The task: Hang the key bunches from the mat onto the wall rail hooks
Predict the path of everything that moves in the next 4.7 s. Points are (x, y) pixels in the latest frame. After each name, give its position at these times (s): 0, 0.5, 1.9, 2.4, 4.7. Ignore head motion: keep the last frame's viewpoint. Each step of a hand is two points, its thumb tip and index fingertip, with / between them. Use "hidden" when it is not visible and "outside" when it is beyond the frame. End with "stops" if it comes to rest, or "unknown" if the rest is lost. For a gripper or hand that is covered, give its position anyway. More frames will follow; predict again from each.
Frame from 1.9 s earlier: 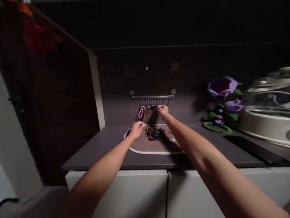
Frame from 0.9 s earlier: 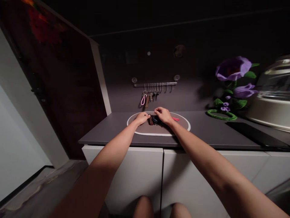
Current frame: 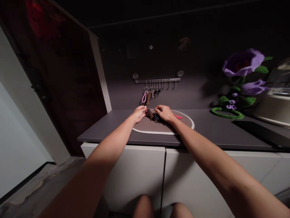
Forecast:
key bunch with dark brown leather strap: (150, 113) (149, 109) (152, 108) (159, 105) hidden
left hand: (146, 107)/(146, 108) (143, 102)/(143, 103) (147, 103)/(147, 104) (153, 108)/(154, 108) (152, 112)/(154, 113)
right hand: (155, 109)/(154, 111) (154, 108)/(152, 108) (159, 101)/(159, 102) (162, 98)/(163, 100) unknown

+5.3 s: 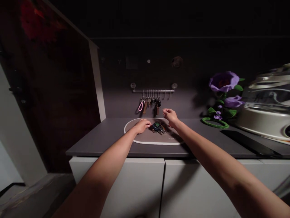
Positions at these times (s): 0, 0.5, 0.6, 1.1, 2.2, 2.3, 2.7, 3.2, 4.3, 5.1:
bunch of black and silver keys: (154, 130) (154, 130) (154, 130) (154, 130) (151, 126) (151, 125) (151, 123) (152, 122) (162, 104) (162, 102)
left hand: (150, 126)/(152, 127) (147, 127)/(148, 128) (147, 126)/(148, 128) (150, 121)/(149, 123) (145, 116)/(146, 117) (145, 115)/(146, 116) (145, 114)/(146, 115) (148, 114)/(146, 115) (153, 117)/(151, 117) (151, 118)/(151, 119)
right hand: (162, 110)/(163, 110) (163, 117)/(163, 118) (162, 118)/(162, 119) (161, 118)/(160, 119) (157, 118)/(156, 119) (157, 118)/(155, 119) (154, 119)/(153, 119) (154, 117)/(153, 118) (163, 99)/(163, 100) (164, 95)/(163, 96)

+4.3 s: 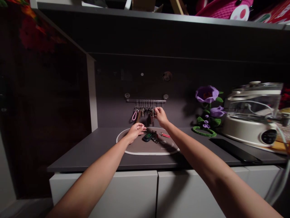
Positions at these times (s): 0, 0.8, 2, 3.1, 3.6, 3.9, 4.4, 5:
key bunch with black and green fob: (150, 137) (150, 137) (150, 137) (152, 136) (150, 133) (148, 130) stops
left hand: (145, 126)/(144, 126) (144, 127)/(144, 129) (146, 130)/(145, 128) (151, 131)/(152, 133) (148, 126)/(149, 127) (148, 123)/(148, 124) (149, 123)/(149, 123) (152, 124)/(150, 123)

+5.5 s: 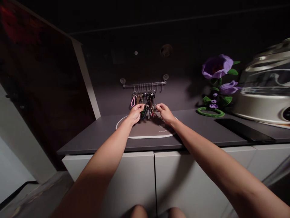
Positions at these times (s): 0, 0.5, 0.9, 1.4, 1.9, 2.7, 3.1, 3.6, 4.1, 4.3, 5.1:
key bunch with black and green fob: (147, 112) (147, 112) (148, 114) (150, 112) (156, 104) (159, 97) stops
left hand: (146, 105)/(144, 105) (145, 103)/(144, 104) (148, 104)/(146, 105) (149, 108)/(149, 106) (150, 110)/(150, 109) (149, 111)/(151, 113) (148, 111)/(150, 113) (148, 111)/(150, 113) (148, 111)/(150, 113) (148, 111)/(151, 112) (153, 116)/(155, 115)
right hand: (156, 105)/(156, 108) (152, 108)/(153, 110) (152, 108)/(152, 109) (154, 104)/(155, 106) (157, 93)/(158, 96) (160, 85)/(160, 88) (159, 87)/(159, 89) (160, 87)/(160, 89) (160, 90)/(159, 91) (161, 92)/(160, 91) (160, 112)/(161, 112)

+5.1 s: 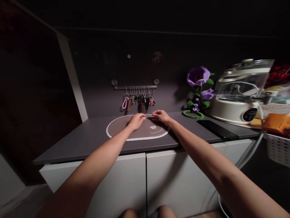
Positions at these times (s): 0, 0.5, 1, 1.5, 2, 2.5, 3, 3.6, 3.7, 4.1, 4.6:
key with red tag: (155, 119) (154, 119) (153, 119) (152, 119) (152, 114) (157, 99) (155, 94) (154, 97) stops
left hand: (145, 118)/(146, 117) (145, 120)/(146, 119) (145, 120)/(146, 119) (144, 119)/(146, 118) (144, 117)/(144, 118) (143, 116)/(143, 119) (144, 117)/(144, 119) (146, 117)/(141, 109) (147, 116)/(140, 105) (139, 127)/(126, 103) (132, 121)/(122, 104)
right hand: (151, 114)/(152, 114) (151, 120)/(153, 121) (150, 120)/(151, 121) (150, 115)/(150, 117) (152, 109)/(153, 110) (157, 94)/(157, 95) (157, 92)/(155, 92) (154, 99)/(156, 94) (153, 100)/(157, 93) (151, 123)/(163, 102) (154, 118)/(157, 102)

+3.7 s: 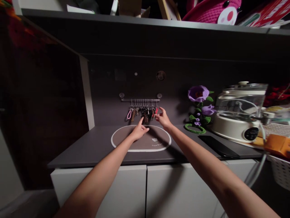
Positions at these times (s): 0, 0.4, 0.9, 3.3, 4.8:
key bunch with black and green fob: (152, 114) (152, 114) (152, 114) (145, 125) hidden
left hand: (149, 129)/(143, 118) (141, 140)/(130, 117) (135, 134)/(127, 117) (137, 119)/(136, 119) (123, 123)/(122, 137)
right hand: (155, 114)/(159, 107) (152, 137)/(163, 117) (155, 132)/(158, 117) (146, 120)/(144, 122) (157, 123)/(156, 138)

